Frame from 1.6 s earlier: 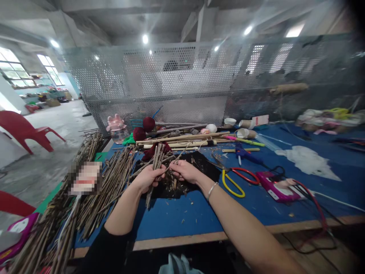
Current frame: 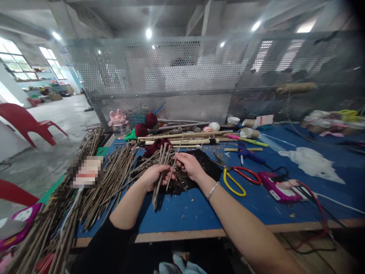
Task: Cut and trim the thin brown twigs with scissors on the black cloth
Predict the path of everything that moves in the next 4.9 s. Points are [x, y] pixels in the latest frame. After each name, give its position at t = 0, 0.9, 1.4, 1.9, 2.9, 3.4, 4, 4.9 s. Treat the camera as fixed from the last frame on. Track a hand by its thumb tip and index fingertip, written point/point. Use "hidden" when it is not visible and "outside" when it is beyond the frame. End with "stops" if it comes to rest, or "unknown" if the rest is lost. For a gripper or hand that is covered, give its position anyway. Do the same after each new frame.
bundle of thin brown twigs: [160, 174] [147, 159] [152, 154] [161, 161] [159, 165] [161, 165] [162, 165] [164, 167]
thin brown twig: hidden hidden hidden [181, 154] [182, 173] [181, 174] [182, 166] [184, 152]
left hand: [171, 167]/[176, 172] [151, 162]/[147, 163] [153, 156]/[151, 158] [173, 158]/[170, 160] [171, 162]/[168, 165] [174, 160]/[172, 160] [175, 161]/[172, 167] [178, 167]/[175, 168]
right hand: [175, 154]/[174, 160] [178, 152]/[177, 159] [182, 149]/[182, 154] [179, 150]/[180, 154] [175, 158]/[175, 162] [175, 156]/[169, 156] [178, 153]/[179, 157] [183, 147]/[185, 150]

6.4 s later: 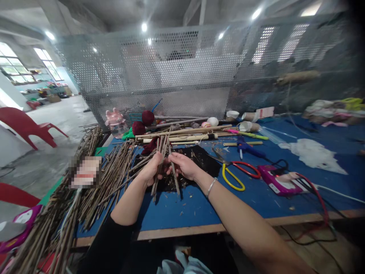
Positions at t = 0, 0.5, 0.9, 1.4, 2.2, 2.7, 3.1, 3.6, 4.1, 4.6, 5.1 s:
bundle of thin brown twigs: hidden [156, 165] [146, 162] [123, 160] [130, 159] [151, 165] [151, 166] [151, 165] [157, 166] stops
thin brown twig: [174, 169] [177, 165] [175, 162] [151, 155] hidden hidden hidden hidden hidden hidden hidden
thin brown twig: hidden hidden hidden hidden [165, 148] [172, 154] [173, 152] [171, 154] [170, 164] [168, 163] [166, 164]
right hand: [167, 156]/[168, 161] [171, 155]/[172, 159] [168, 154]/[171, 159] [156, 150]/[155, 150] [177, 146]/[176, 146] [184, 145]/[188, 145] [192, 140]/[194, 145] [182, 148]/[185, 149] [175, 153]/[177, 155] [180, 148]/[181, 155] [178, 150]/[182, 161]

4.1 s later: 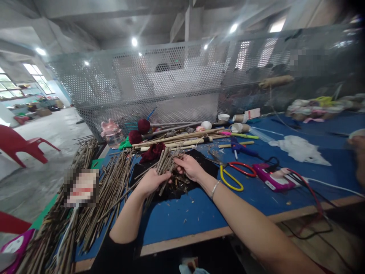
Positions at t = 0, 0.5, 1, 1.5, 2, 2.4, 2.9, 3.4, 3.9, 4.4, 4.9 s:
bundle of thin brown twigs: [156, 174] [156, 176] [155, 176] [158, 175] [158, 176] [156, 174] [157, 175] [159, 175] [159, 178] [140, 169] [132, 168]
left hand: [172, 173]/[170, 178] [171, 170]/[169, 174] [169, 168]/[166, 174] [174, 174]/[169, 176] [172, 168]/[168, 175] [171, 167]/[165, 174] [170, 167]/[166, 174] [176, 174]/[168, 179] [171, 169]/[167, 174] [145, 175]/[142, 172] [137, 174]/[134, 173]
right hand: [173, 159]/[176, 161] [177, 155]/[179, 161] [176, 156]/[181, 166] [177, 154]/[181, 161] [176, 158]/[179, 166] [177, 158]/[180, 161] [176, 158]/[181, 166] [178, 154]/[184, 166] [172, 162]/[176, 168] [172, 162]/[178, 158] [175, 159]/[178, 160]

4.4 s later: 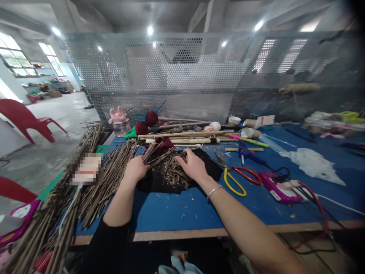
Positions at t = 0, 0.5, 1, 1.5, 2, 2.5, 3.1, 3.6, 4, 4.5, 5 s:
bundle of thin brown twigs: [144, 159] [136, 157] [139, 161] [135, 156] [140, 162] [146, 166] [158, 163] [156, 158] [150, 158] [120, 164] hidden
left hand: [148, 166]/[146, 163] [140, 164]/[137, 162] [144, 168]/[143, 164] [145, 158]/[144, 158] [154, 157]/[150, 158] [161, 162]/[158, 163] [168, 155]/[167, 159] [163, 151]/[166, 156] [159, 152]/[158, 150] [124, 173]/[110, 155] [138, 181]/[139, 179]
right hand: [177, 157]/[183, 154] [181, 155]/[183, 156] [168, 168]/[168, 166] [142, 155]/[141, 163] [152, 151]/[152, 157] [169, 143]/[170, 146] [175, 155]/[174, 157] [163, 169]/[165, 175] [166, 168]/[168, 174] [182, 152]/[182, 160] [186, 149]/[185, 156]

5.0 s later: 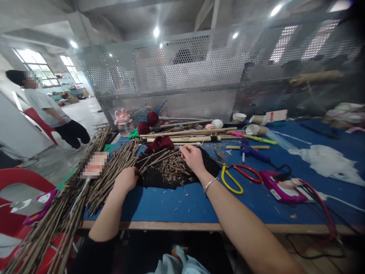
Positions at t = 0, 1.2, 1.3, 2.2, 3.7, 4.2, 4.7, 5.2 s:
small bunch of brown twigs: [153, 161] [166, 156] [166, 156] [157, 160] [155, 169] [154, 172] [122, 168] hidden
thin brown twig: hidden hidden hidden hidden [149, 157] [149, 157] [149, 157] [157, 154]
left hand: [138, 176]/[139, 174] [167, 162]/[165, 156] [166, 162]/[165, 156] [163, 154]/[160, 160] [169, 155]/[167, 161] [167, 156]/[166, 163] [130, 161]/[125, 162] [146, 158]/[147, 159]
right hand: [181, 146]/[180, 153] [179, 150]/[182, 150] [175, 155]/[178, 153] [165, 158]/[168, 162] [177, 148]/[179, 146] [179, 148]/[177, 149] [179, 150]/[178, 153] [182, 148]/[181, 151]

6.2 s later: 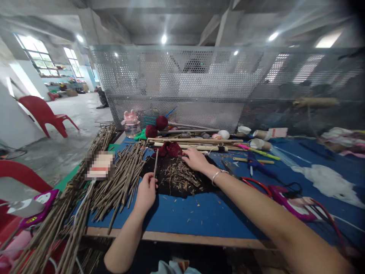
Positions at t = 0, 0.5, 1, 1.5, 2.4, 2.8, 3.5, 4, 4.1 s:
scissors with red and yellow handles: [241, 180] [241, 180] [241, 180] [241, 180] [241, 180] [240, 183] [244, 190] [228, 208] [218, 206]
thin brown twig: [156, 164] [155, 166] [134, 168] hidden hidden hidden hidden hidden hidden
pile of twig clippings: [180, 176] [180, 176] [180, 176] [185, 175] [184, 173] [187, 174] stops
left hand: [156, 178]/[157, 176] [153, 179]/[153, 175] [131, 178]/[130, 175] [176, 184]/[172, 169] [180, 158]/[182, 156] [185, 165]/[182, 159] [184, 179]/[186, 162] [186, 173]/[185, 166] [185, 172]/[185, 165]
right hand: [182, 158]/[181, 157] [185, 164]/[181, 158] [220, 180]/[218, 177] [191, 164]/[190, 163] [190, 174]/[182, 159] [232, 185]/[233, 175] [244, 196]/[239, 186] [226, 220]/[213, 203] [213, 207]/[208, 207]

